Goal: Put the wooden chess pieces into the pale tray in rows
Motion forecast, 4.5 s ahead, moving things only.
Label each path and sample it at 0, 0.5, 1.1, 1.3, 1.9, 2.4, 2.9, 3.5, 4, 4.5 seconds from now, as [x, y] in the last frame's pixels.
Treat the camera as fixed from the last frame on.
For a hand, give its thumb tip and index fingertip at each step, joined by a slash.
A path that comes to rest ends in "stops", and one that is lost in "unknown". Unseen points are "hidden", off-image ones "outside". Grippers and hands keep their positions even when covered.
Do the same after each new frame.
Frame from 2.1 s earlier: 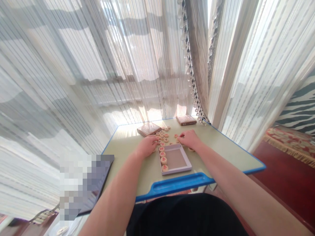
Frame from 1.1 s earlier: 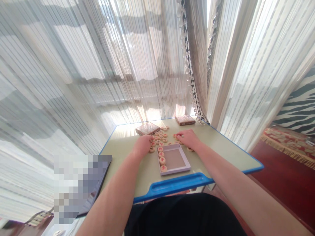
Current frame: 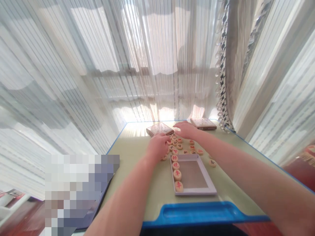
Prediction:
round wooden chess piece with red horse character: hidden [176, 132] [178, 131] [180, 118] [195, 167] [185, 182] [181, 188] [185, 186] [181, 188] [181, 187]
left hand: [164, 141]/[171, 141] [151, 139]/[156, 134] [152, 138]/[157, 137] [153, 137]/[158, 137] [163, 150]/[164, 146] [166, 157]/[169, 155] [166, 160]/[172, 156] [164, 163]/[172, 156] stops
right hand: [175, 132]/[173, 128] [177, 132]/[175, 130] [177, 131]/[178, 130] [179, 118]/[180, 119] [197, 172]/[196, 167] [188, 187]/[187, 181] [184, 192]/[182, 186] [190, 189]/[186, 190] [190, 193]/[183, 191] [191, 194]/[182, 186]

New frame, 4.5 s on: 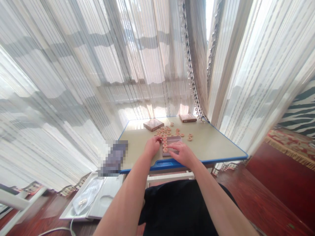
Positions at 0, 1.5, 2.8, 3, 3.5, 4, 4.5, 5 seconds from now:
right hand: [170, 152]/[166, 149] [169, 152]/[168, 153] [168, 151]/[167, 147] [168, 151]/[167, 147] [168, 152]/[167, 147] [168, 151]/[167, 146] [168, 138]/[165, 137] [167, 138]/[166, 139]

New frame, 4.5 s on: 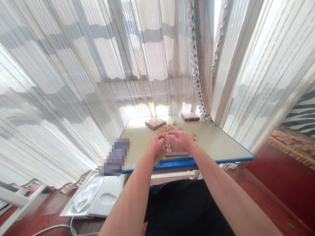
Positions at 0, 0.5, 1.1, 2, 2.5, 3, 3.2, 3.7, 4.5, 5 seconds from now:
round wooden chess piece with red character: hidden hidden hidden [184, 132] [184, 132] [184, 131] [183, 131] [173, 137] stops
left hand: [163, 139]/[166, 137] [163, 139]/[167, 138] [157, 138]/[161, 137] [156, 125]/[162, 123] [156, 126]/[163, 123] [161, 127]/[166, 128] [164, 128]/[167, 131] [169, 127]/[166, 135] stops
right hand: [172, 137]/[169, 136] [171, 137]/[169, 137] [179, 123]/[177, 125] unknown

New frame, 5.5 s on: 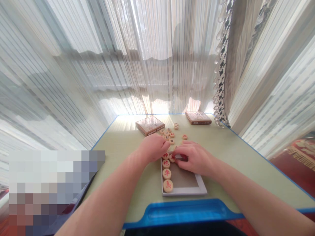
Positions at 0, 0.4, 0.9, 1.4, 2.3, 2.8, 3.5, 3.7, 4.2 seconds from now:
round wooden chess piece with red character: [185, 142] [185, 142] [185, 142] [185, 142] [185, 142] [185, 142] [185, 140] [185, 141] [174, 156]
left hand: [167, 142]/[162, 151] [169, 143]/[162, 151] [168, 142]/[162, 151] [163, 134]/[160, 141] [157, 141]/[168, 140] [159, 141]/[168, 140] [157, 140]/[165, 140] [158, 139]/[165, 139] [161, 141]/[165, 144]
right hand: [178, 160]/[175, 159] [175, 160]/[175, 159] [176, 160]/[174, 159] [174, 161]/[174, 158] [187, 140]/[182, 139] [189, 145]/[183, 141] [186, 144]/[184, 142] [188, 144]/[183, 140] [176, 159]/[175, 154]

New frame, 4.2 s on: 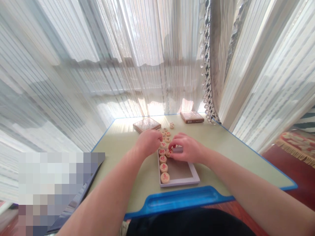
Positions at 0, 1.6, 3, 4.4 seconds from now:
round wooden chess piece with red character: hidden hidden [178, 158] [169, 160]
right hand: [171, 155]/[170, 150] [172, 134]/[168, 135] [181, 160]/[180, 159] [175, 162]/[175, 162]

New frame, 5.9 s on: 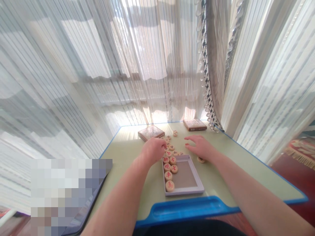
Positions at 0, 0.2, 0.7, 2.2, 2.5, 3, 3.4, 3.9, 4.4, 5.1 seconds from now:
round wooden chess piece with red character: [187, 144] [187, 143] [188, 147] [174, 166] stops
left hand: [161, 146]/[165, 151] [159, 144]/[163, 148] [154, 150]/[159, 151] [158, 150]/[160, 156] [158, 151]/[161, 156] [157, 150]/[160, 155] [150, 146]/[155, 148] [155, 151]/[160, 153] [154, 150]/[158, 150] [163, 151]/[160, 151]
right hand: [187, 145]/[185, 142] [187, 146]/[185, 145] [186, 151]/[185, 148] [177, 170]/[174, 163] [176, 170]/[173, 164] [176, 171]/[174, 165] [179, 161]/[176, 158] [173, 152]/[172, 154] [180, 149]/[179, 150] [181, 148]/[182, 147]

